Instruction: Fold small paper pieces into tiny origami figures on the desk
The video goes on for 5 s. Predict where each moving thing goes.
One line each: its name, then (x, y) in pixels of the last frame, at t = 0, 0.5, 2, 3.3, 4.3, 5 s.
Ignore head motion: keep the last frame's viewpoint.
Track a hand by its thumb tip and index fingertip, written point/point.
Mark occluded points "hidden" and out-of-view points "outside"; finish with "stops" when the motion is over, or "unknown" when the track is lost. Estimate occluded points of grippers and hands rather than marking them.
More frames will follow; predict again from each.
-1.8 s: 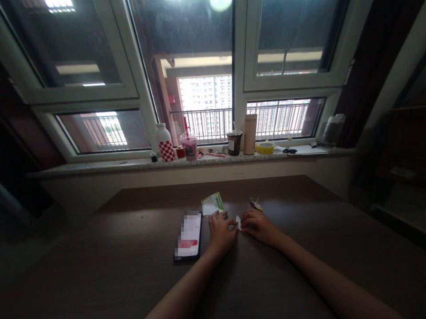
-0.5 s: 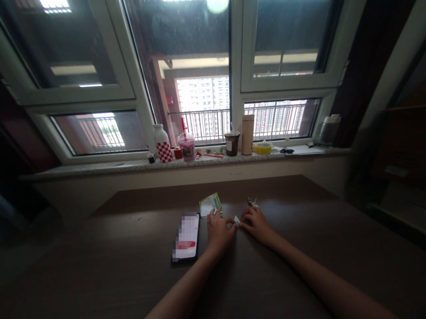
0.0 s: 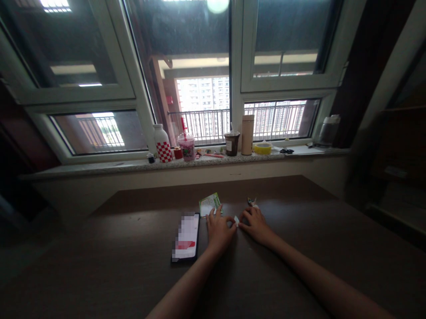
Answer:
left hand: (236, 224)/(236, 223) (235, 225)/(235, 224) (235, 226)/(235, 224) (233, 222)/(234, 225) (230, 221)/(232, 216) (231, 224)/(233, 220)

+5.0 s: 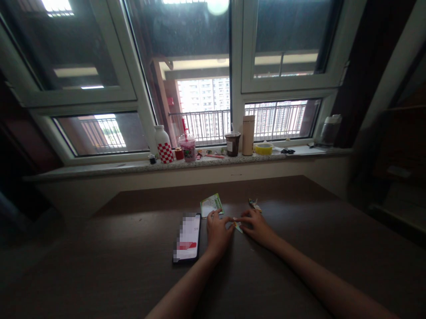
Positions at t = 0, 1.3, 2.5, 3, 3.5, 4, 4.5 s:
right hand: (241, 226)/(235, 220) (241, 226)/(235, 222) (243, 230)/(241, 230) (243, 223)/(242, 226) (243, 227)/(239, 222) stops

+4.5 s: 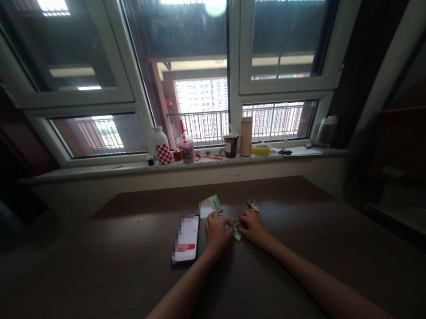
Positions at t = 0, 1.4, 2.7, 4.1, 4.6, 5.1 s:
left hand: (231, 227)/(232, 226) (233, 227)/(232, 226) (240, 234)/(233, 226) (241, 234)/(235, 225) (239, 232)/(233, 224) (237, 229)/(231, 222)
right hand: (238, 226)/(237, 225) (237, 228)/(237, 223) (239, 224)/(241, 225) (241, 217)/(241, 219) (240, 220)/(241, 220) (240, 224)/(241, 225)

